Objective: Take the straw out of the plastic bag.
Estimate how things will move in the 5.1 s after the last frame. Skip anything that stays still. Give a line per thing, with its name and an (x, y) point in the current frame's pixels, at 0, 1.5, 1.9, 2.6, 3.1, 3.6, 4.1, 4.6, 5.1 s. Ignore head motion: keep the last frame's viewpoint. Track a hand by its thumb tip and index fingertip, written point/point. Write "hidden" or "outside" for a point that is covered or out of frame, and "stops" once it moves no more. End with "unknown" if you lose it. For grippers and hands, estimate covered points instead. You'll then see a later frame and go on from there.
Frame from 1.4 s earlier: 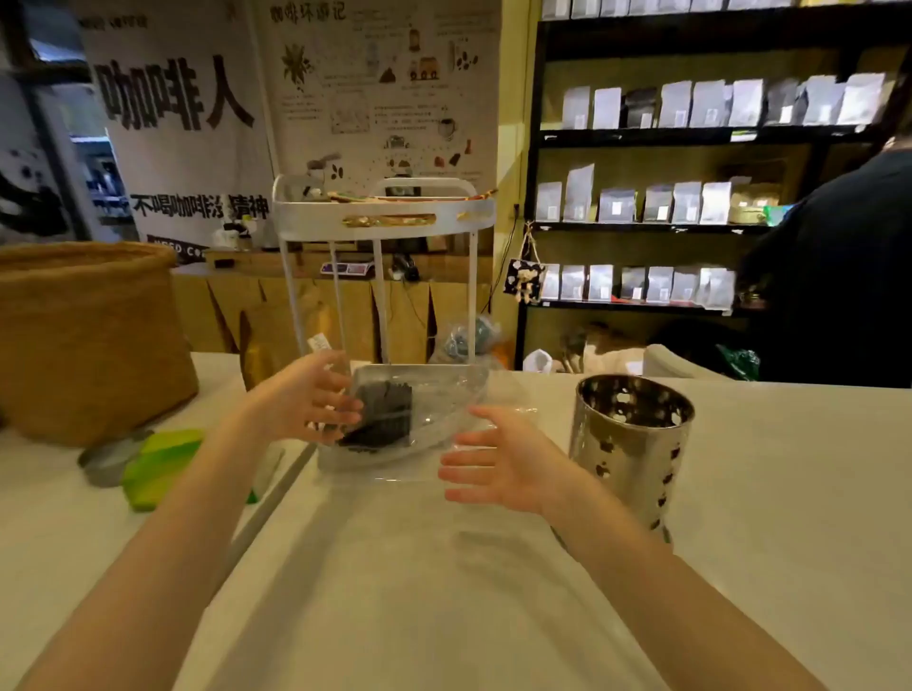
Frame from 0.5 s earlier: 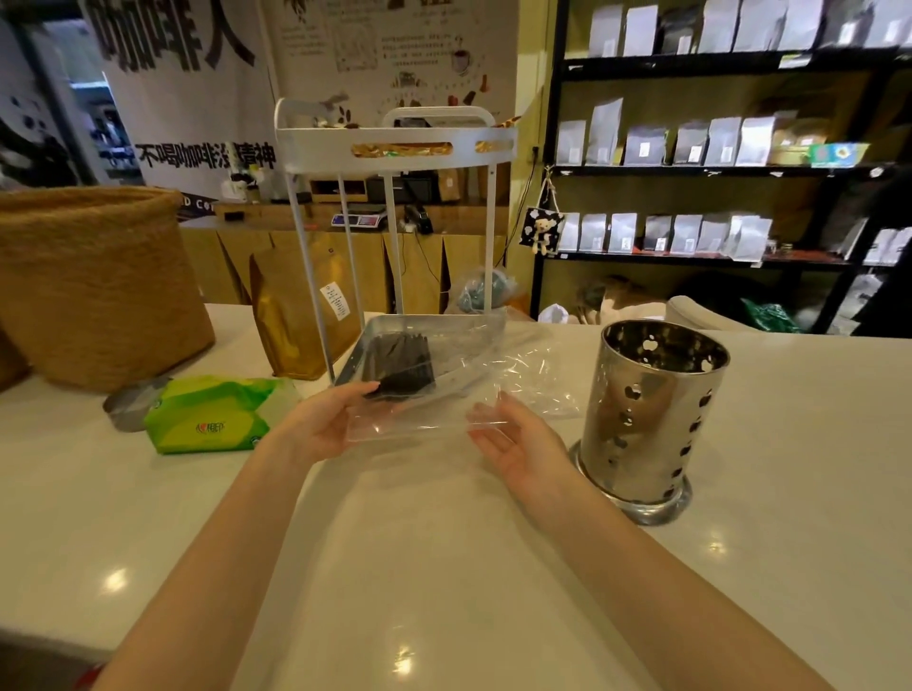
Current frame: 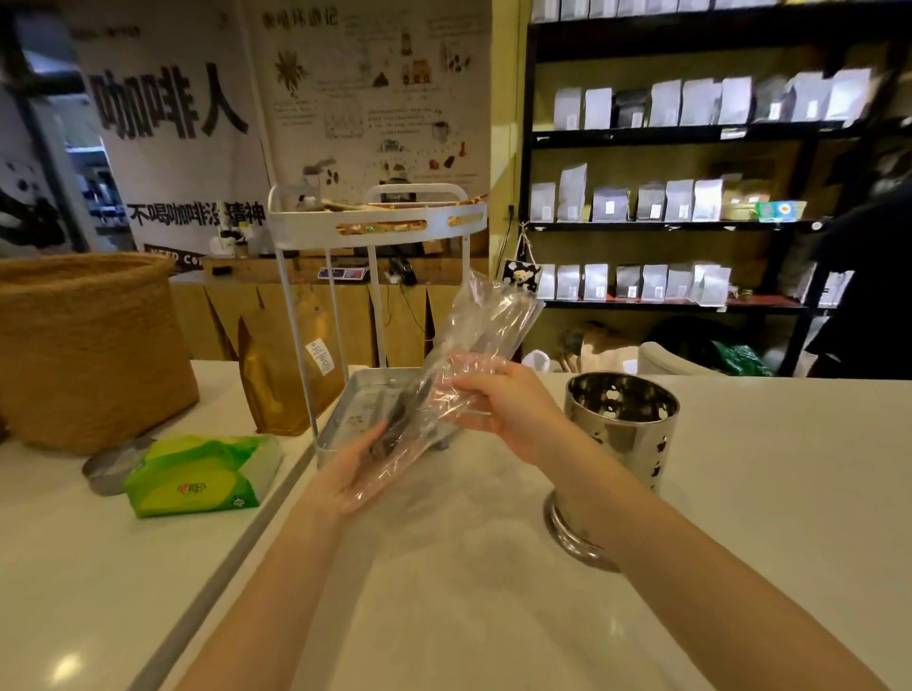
clear plastic bag: (446, 378) (842, 566) (852, 593) (852, 584) (840, 579) (841, 570) (857, 590) (835, 585) (838, 582)
bundle of black straws: (400, 416) (730, 507) (736, 527) (745, 531) stops
left hand: (391, 414)/(411, 417) (776, 554)/(718, 527) (766, 562)/(721, 525) (706, 609)/(716, 597) (704, 610)/(728, 607) (703, 603)/(728, 614) (886, 657)/outside (906, 612)/outside outside/(900, 634)
right hand: (448, 384)/(448, 368) outside outside (763, 615)/(725, 560) (749, 627)/(726, 609) (865, 640)/(843, 620) (901, 689)/(871, 612) outside/(906, 663) outside

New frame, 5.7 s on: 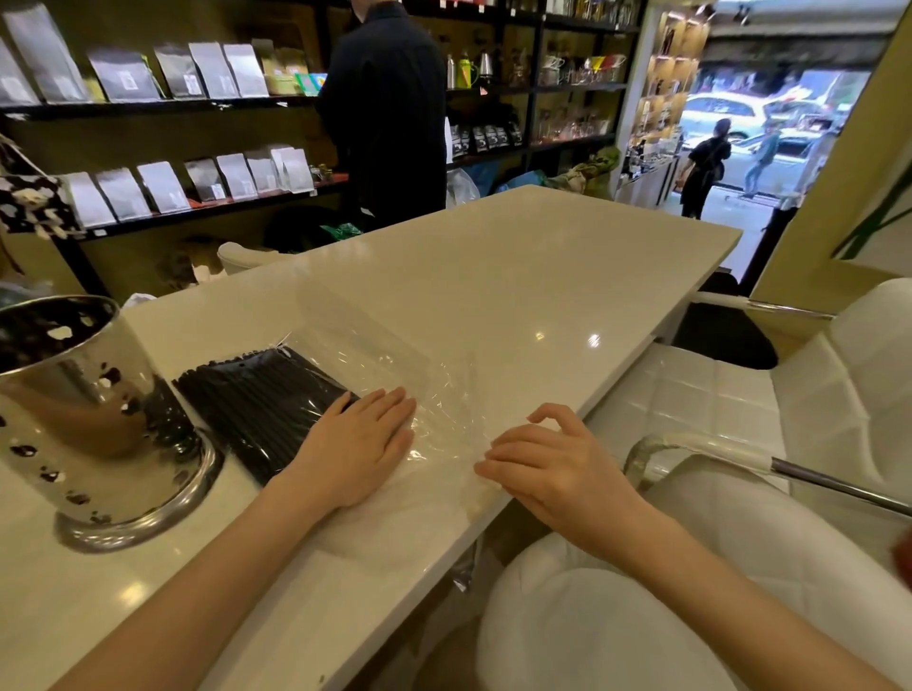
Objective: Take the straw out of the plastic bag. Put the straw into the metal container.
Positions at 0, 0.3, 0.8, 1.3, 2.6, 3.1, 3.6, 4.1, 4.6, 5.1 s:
clear plastic bag: (382, 420) (395, 416) (384, 455) (389, 454) (370, 281) (197, 171) (151, 153) (91, 129) (43, 93) (8, 53)
bundle of black straws: (265, 407) (265, 407) (265, 407) (271, 415) (211, 329) outside outside outside outside outside
left hand: (411, 427)/(415, 390) (411, 425)/(417, 387) (403, 404)/(412, 383) (252, 444)/(245, 417) (190, 315)/(282, 319) outside outside outside outside outside
right hand: (495, 484)/(476, 469) (500, 506)/(484, 490) (456, 427)/(447, 430) (393, 346)/(419, 328) (215, 6)/(210, 15) outside outside/(133, 9) outside/(141, 15) (171, 36)/(160, 46) outside/(140, 6)

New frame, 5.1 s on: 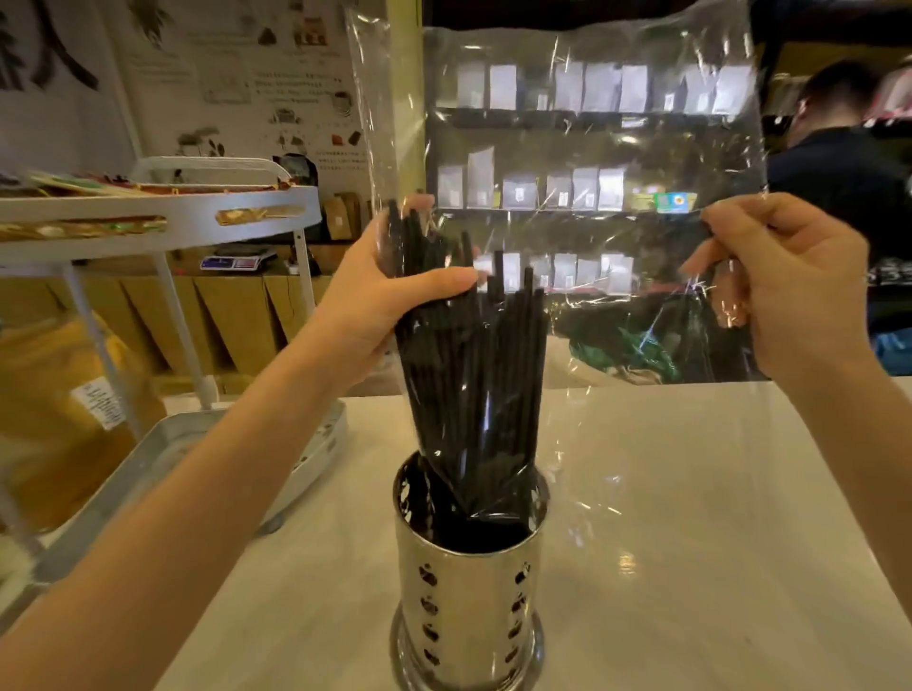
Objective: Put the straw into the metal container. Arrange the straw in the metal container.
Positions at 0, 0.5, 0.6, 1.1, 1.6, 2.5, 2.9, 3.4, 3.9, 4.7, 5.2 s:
clear plastic bag: (577, 249) (573, 246) (574, 257) (567, 242) (572, 183) (572, 173) (572, 115) (560, 92) (567, 61) (702, 362) (829, 668)
bundle of black straws: (467, 385) (464, 420) (464, 425) (465, 442) (466, 462) (479, 475) stops
left hand: (471, 282)/(448, 210) (449, 248)/(447, 218) (440, 253)/(463, 257) (464, 341)/(477, 307) (462, 309)/(490, 273) (464, 378)/(491, 329) (493, 378)/(508, 341) (485, 398)/(506, 346) (488, 370)/(517, 343) (477, 360)/(490, 329) outside/(799, 611)
right hand: (725, 195)/(716, 210) (721, 205)/(713, 217) (720, 215)/(709, 223) (709, 212)/(704, 222) (730, 172)/(722, 180) (747, 137)/(728, 142) (779, 11)/(763, 27) outside outside (809, 309)/(806, 332) (824, 514)/(819, 525)

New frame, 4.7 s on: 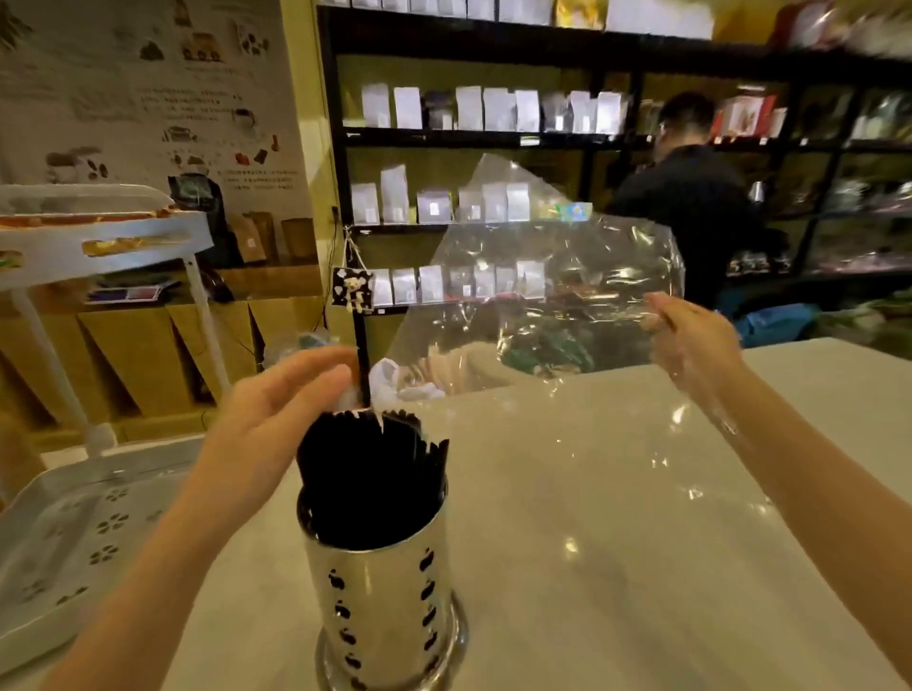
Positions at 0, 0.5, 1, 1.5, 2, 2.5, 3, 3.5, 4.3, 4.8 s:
clear plastic bag: (556, 349) (682, 590) (694, 650) (530, 562) stops
bundle of black straws: (373, 477) (373, 477) (373, 477) (373, 477) (373, 477) (367, 468) (367, 481) (372, 495) stops
single black straw: hidden hidden hidden hidden hidden hidden hidden hidden (386, 318) (266, 324)
left hand: (355, 367)/(372, 338) (678, 669)/(648, 545) (614, 690)/(607, 590) (635, 690)/(618, 569) (351, 476)/(283, 351) (400, 509)/(406, 443) (416, 538)/(424, 448) (409, 571)/(420, 440) (342, 439)/(387, 416) (167, 288)/(195, 270)
right hand: (652, 297)/(650, 316) (686, 466)/(683, 476) (649, 497)/(657, 499) (609, 452)/(615, 401) (416, 493)/(382, 399) (365, 475)/(331, 438) (361, 502)/(324, 464) (411, 448)/(378, 443) (476, 169)/(448, 159) (427, 366)/(408, 370)

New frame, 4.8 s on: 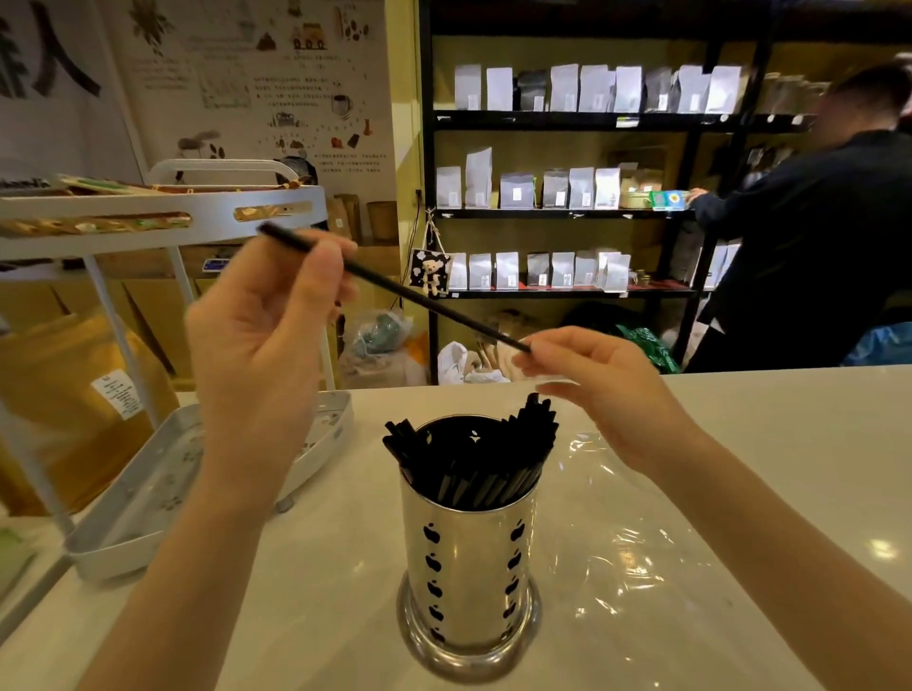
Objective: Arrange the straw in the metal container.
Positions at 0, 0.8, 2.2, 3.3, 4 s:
single black straw: hidden hidden (465, 388) (563, 268) (415, 293)
left hand: (332, 245)/(356, 230) (470, 412)/(491, 391) (479, 399)/(489, 394) (465, 354)/(473, 314) (379, 182)/(338, 123)
right hand: (531, 345)/(513, 346) (525, 378)/(488, 399) (513, 360)/(501, 372) (684, 145)/(680, 132) (497, 370)/(474, 378)

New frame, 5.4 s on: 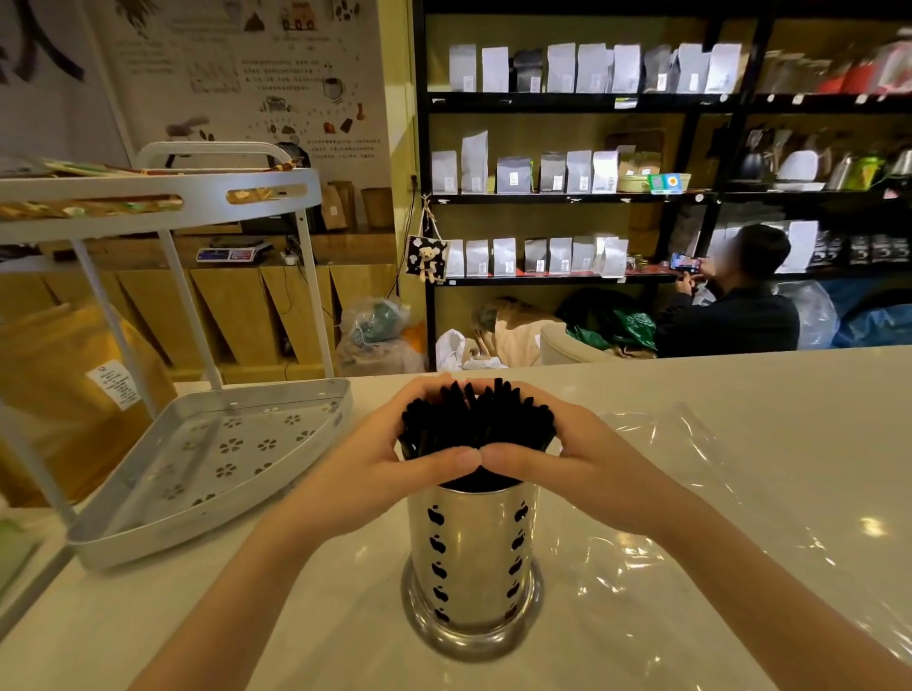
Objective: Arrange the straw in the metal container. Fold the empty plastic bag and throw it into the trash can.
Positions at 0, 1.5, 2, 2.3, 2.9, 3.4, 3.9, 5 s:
clear plastic bag: (656, 541) (693, 603) (720, 593) (751, 593) (788, 587) (752, 475) (767, 453) (756, 546)
bundle of black straws: (477, 427) (447, 434) stops
left hand: (482, 456)/(491, 386) (601, 577)/(572, 559) (616, 521)/(603, 479) (626, 495)/(625, 451) (658, 439)/(659, 419) (738, 420)/(583, 316) (698, 435)/(680, 404) (681, 464)/(658, 415)
right hand: (472, 442)/(450, 383) (749, 528)/(783, 514) (803, 492)/(809, 470) (852, 438)/(841, 433) (881, 440)/(865, 429) (848, 391)/(839, 391) (846, 411)/(829, 394) (842, 494)/(828, 457)

